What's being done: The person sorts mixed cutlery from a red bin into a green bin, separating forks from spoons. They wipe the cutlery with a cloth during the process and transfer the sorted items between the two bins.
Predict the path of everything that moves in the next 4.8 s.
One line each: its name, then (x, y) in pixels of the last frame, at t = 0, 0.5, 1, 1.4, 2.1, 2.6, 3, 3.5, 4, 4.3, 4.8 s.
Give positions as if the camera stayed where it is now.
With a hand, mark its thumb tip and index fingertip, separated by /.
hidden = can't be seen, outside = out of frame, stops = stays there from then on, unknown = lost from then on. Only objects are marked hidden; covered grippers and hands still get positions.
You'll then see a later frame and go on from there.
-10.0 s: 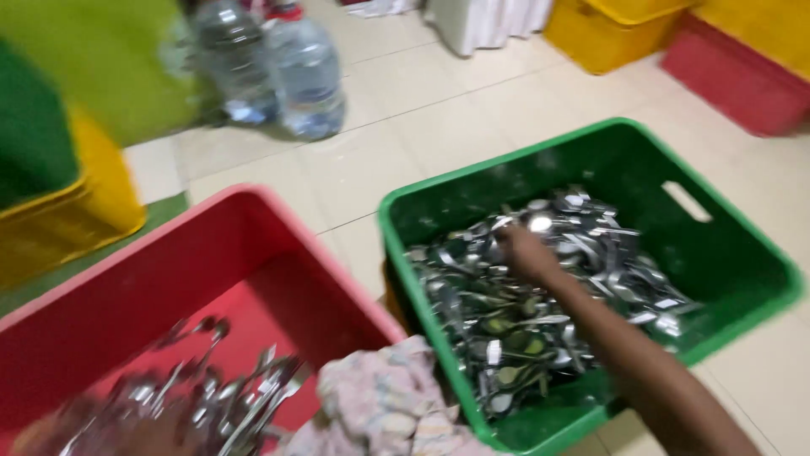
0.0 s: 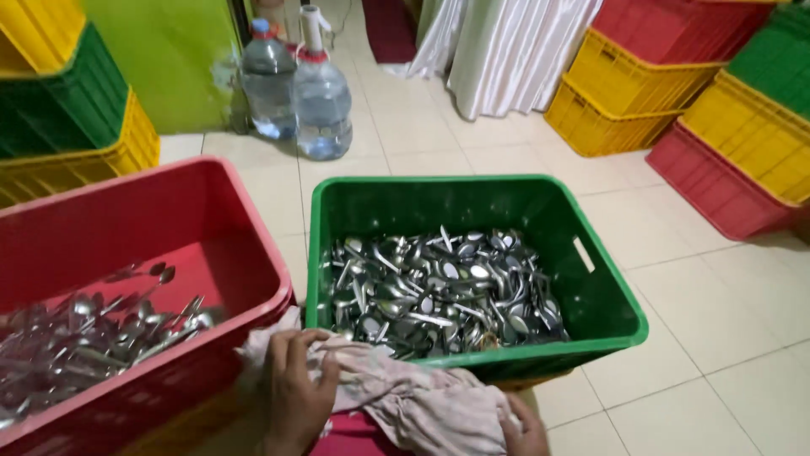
pink floral cloth: (392, 390) (471, 248) stops
bunch of steel spoons: hidden hidden hidden hidden hidden hidden (464, 262) (469, 235) (444, 239) (465, 244) (435, 262)
left hand: (329, 364)/(325, 340) (388, 255)/(379, 243) (384, 299)/(381, 296) (392, 303)/(385, 301) (392, 297)/(383, 292) (394, 297)/(385, 293) (399, 287)/(391, 278) (458, 271)/(457, 279) (412, 253)/(420, 259) (391, 232)/(401, 249) (420, 244)/(421, 263)

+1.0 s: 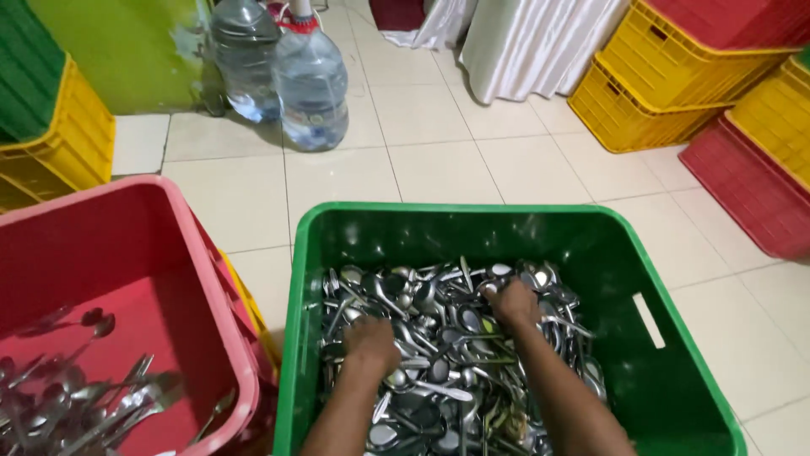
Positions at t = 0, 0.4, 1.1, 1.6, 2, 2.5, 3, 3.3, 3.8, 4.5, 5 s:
bunch of steel spoons: hidden hidden hidden hidden (484, 299) (500, 281) (468, 291) (495, 296) (456, 319) (539, 257) (499, 268)
left hand: (386, 343)/(381, 336) (396, 348)/(387, 341) (396, 342)/(384, 330) (398, 340)/(386, 330) (406, 333)/(394, 316) (487, 332)/(482, 333) (425, 304)/(435, 307) (398, 275)/(410, 292) (434, 288)/(435, 311) (394, 360)/(384, 357) (405, 279)/(391, 262)
right hand: (490, 283)/(505, 293) (500, 267)/(496, 258) (474, 313)/(474, 297) (455, 333)/(446, 317) (477, 296)/(476, 290) (503, 255)/(495, 251) (499, 254)/(496, 261) (502, 259)/(507, 242) (440, 285)/(437, 272) (559, 245)/(564, 231) (491, 266)/(489, 248)

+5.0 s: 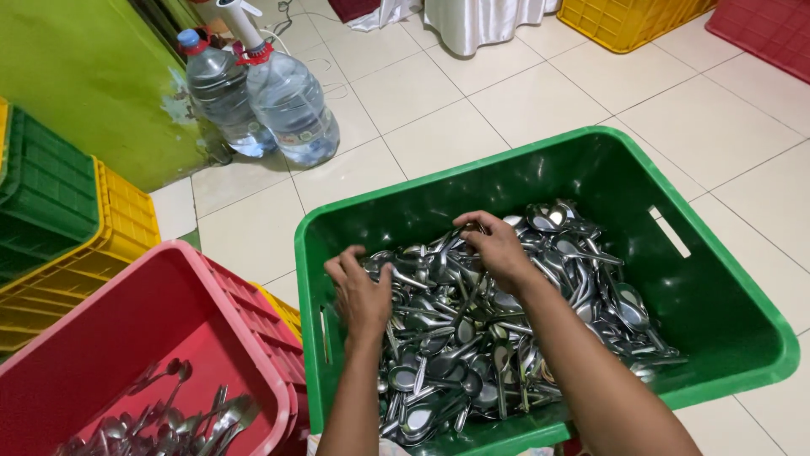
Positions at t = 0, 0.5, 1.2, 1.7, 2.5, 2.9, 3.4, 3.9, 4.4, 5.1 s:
bunch of steel spoons: (473, 236) (455, 260) (443, 277) (471, 254) (467, 256) (454, 251) (483, 235) (477, 247) (459, 264) (475, 254)
left hand: (387, 270)/(370, 259) (435, 336)/(413, 337) (418, 281)/(422, 271) (449, 293)/(447, 297) (407, 257)/(406, 253) (415, 254)/(413, 244) (488, 346)/(479, 322) (483, 345)/(485, 332) (436, 264)/(433, 259) (412, 315)/(409, 306)
right hand: (464, 236)/(460, 220) (452, 262)/(439, 253) (444, 287)/(432, 270) (461, 223)/(456, 216) (443, 236)/(447, 222) (429, 233)/(436, 234) (489, 211)/(494, 189) (471, 208)/(467, 201) (435, 262)/(436, 247) (460, 227)/(449, 207)

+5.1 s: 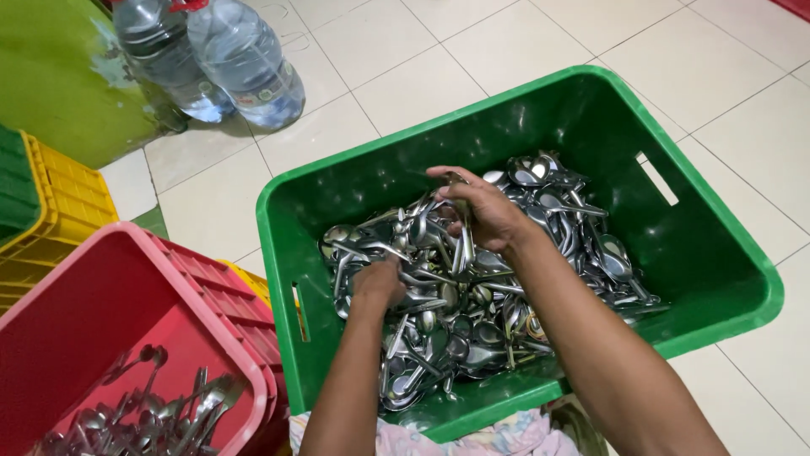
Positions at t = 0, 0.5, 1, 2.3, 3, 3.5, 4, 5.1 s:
bunch of steel spoons: (462, 222) (444, 230) (453, 238) (446, 252) (475, 204) (447, 240) (464, 220) (447, 218)
left hand: (400, 285)/(397, 275) (402, 243)/(409, 244) (392, 236)/(396, 213) (443, 245)/(406, 180) (410, 268)/(404, 259) (402, 208)/(402, 198) (378, 267)/(380, 262) (444, 306)/(430, 298)
right hand: (444, 193)/(431, 170) (425, 232)/(423, 216) (437, 220)/(426, 209) (427, 229)/(428, 229) (468, 176)/(468, 155) (420, 225)/(414, 214) (433, 199)/(439, 190) (435, 215)/(429, 202)

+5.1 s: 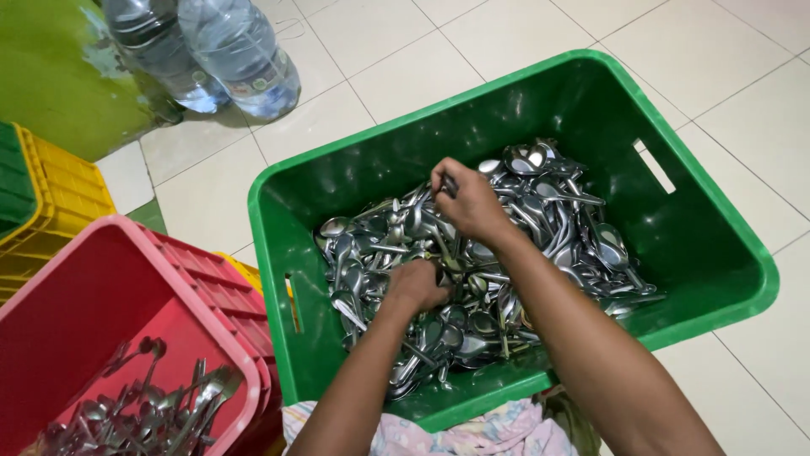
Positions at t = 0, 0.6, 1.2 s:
bunch of steel spoons: (448, 203) (393, 245) (433, 201)
left hand: (444, 292)/(430, 284) (390, 217)/(388, 231) (400, 274)/(382, 284)
right hand: (435, 200)/(429, 186) (407, 242)/(386, 232) (438, 169)/(441, 158)

